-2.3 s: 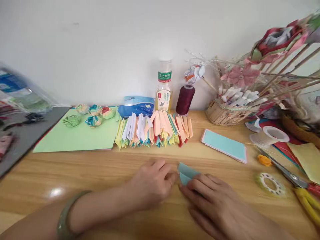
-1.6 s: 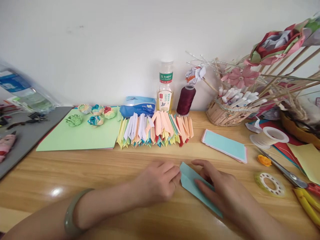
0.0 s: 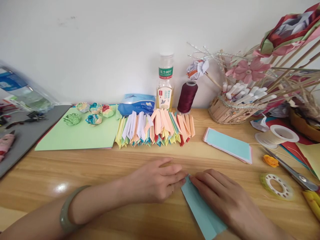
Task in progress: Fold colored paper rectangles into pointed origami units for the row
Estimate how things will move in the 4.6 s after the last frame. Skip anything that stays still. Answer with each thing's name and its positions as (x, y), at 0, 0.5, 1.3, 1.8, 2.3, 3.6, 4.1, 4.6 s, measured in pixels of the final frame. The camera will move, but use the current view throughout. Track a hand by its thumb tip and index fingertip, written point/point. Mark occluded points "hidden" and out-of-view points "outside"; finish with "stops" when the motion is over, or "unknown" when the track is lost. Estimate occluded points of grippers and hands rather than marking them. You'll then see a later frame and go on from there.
light blue paper rectangle: (202, 209) (203, 209) (195, 171) (194, 169) (194, 169) (205, 199) stops
left hand: (179, 185)/(187, 181) (179, 185)/(187, 181) (182, 191)/(187, 188) (185, 194)/(187, 190) (186, 194)/(189, 189) (182, 188)/(188, 185) (183, 192)/(190, 183) (180, 193)/(188, 184)
right hand: (205, 189)/(191, 185) (204, 187)/(195, 189) (204, 183)/(197, 190) (198, 182)/(199, 188) (198, 179)/(202, 188) (199, 174)/(197, 175) (198, 176)/(201, 185) (199, 175)/(195, 176)

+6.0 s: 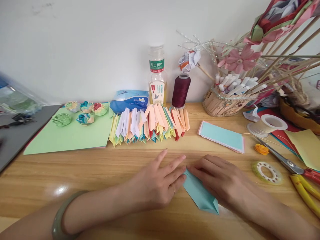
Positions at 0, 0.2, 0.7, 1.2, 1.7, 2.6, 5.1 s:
light blue paper rectangle: (200, 193) (200, 191) (187, 173) (187, 174) (186, 170) (187, 168) (189, 169)
left hand: (179, 185)/(186, 176) (177, 184)/(184, 176) (171, 173)/(170, 177) (172, 177)/(171, 181) (170, 173)/(170, 178) (174, 174)/(175, 176) (171, 172)/(173, 172)
right hand: (199, 177)/(188, 174) (209, 174)/(199, 177) (206, 175)/(206, 179) (205, 175)/(205, 177) (204, 178)/(200, 181) (203, 173)/(205, 181) unknown

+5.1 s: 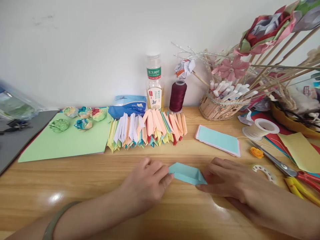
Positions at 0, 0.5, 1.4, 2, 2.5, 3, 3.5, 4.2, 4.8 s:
light blue paper rectangle: (187, 174) (181, 184) (182, 171) (180, 169) (180, 166) (178, 167) (180, 166) (177, 164) (176, 165)
left hand: (170, 177)/(171, 177) (178, 182)/(184, 159) (173, 176)/(173, 176) (172, 171)/(174, 175) (166, 167)/(169, 169) (163, 169)/(167, 167) (171, 177)/(176, 168) (160, 182)/(173, 172) (161, 182)/(173, 173)

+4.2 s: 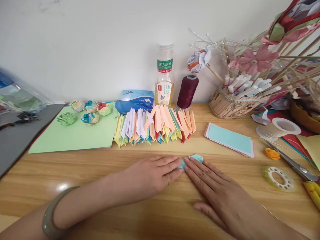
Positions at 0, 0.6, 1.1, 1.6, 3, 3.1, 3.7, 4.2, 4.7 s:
light blue paper rectangle: (186, 162) (185, 164) (187, 163) (183, 165) (186, 169) (186, 169) (186, 169) (186, 169) (189, 176)
left hand: (169, 180)/(182, 171) (169, 180)/(181, 172) (168, 180)/(181, 173) (161, 176)/(172, 179) (177, 165)/(174, 171) (177, 165)/(173, 169) (170, 164)/(171, 167) (180, 170)/(179, 168) (190, 177)/(186, 177)
right hand: (193, 199)/(183, 168) (202, 207)/(188, 169) (210, 193)/(198, 156) (200, 214)/(185, 168) (197, 165)/(196, 170) (196, 164)/(196, 169) (203, 163)/(203, 168) (198, 169)/(198, 173) (196, 181)/(190, 181)

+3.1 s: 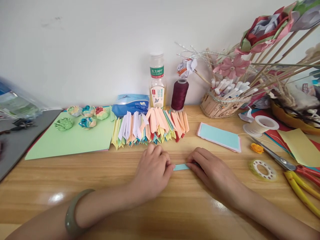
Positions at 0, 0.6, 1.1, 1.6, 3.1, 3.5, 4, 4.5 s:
light blue paper rectangle: (181, 167) (181, 167) (181, 166) (183, 171) hidden hidden (134, 118) (134, 118)
light blue paper rectangle: (219, 137) (219, 137) (219, 137) (219, 137) (219, 137) (219, 136) (217, 136) (183, 172)
left hand: (172, 163)/(168, 167) (166, 162)/(166, 165) (175, 168)/(174, 165) (184, 173)/(181, 174) (135, 119)/(144, 114) (134, 123)/(147, 128) (153, 147)/(165, 155) (187, 190)/(180, 174)
right hand: (189, 161)/(190, 166) (196, 160)/(196, 165) (191, 165)/(191, 169) (189, 176)/(184, 177) (220, 145)/(210, 141) (222, 141)/(218, 129) (223, 138)/(221, 139) (188, 183)/(183, 185)

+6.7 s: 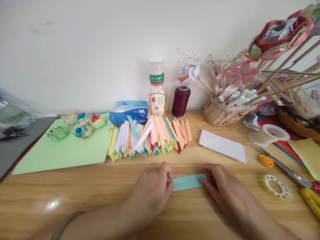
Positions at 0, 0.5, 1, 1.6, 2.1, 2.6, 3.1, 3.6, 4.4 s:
light blue paper rectangle: (188, 182) (188, 182) (190, 182) (194, 182) (190, 183) (188, 184) (187, 182) (187, 183) (199, 207)
left hand: (167, 181)/(169, 180) (166, 179)/(169, 182) (172, 182)/(184, 178) (179, 193)/(194, 188) (177, 200)/(184, 187) (170, 207)/(174, 191) (165, 206)/(172, 191) (168, 208)/(174, 193) (170, 190)/(182, 175)
right hand: (204, 176)/(202, 175) (203, 177)/(203, 176) (203, 176)/(203, 174) (209, 174)/(204, 174) (224, 202)/(204, 193) (215, 209)/(188, 188) (231, 213)/(204, 186) (229, 215)/(203, 183) (218, 193)/(196, 178)

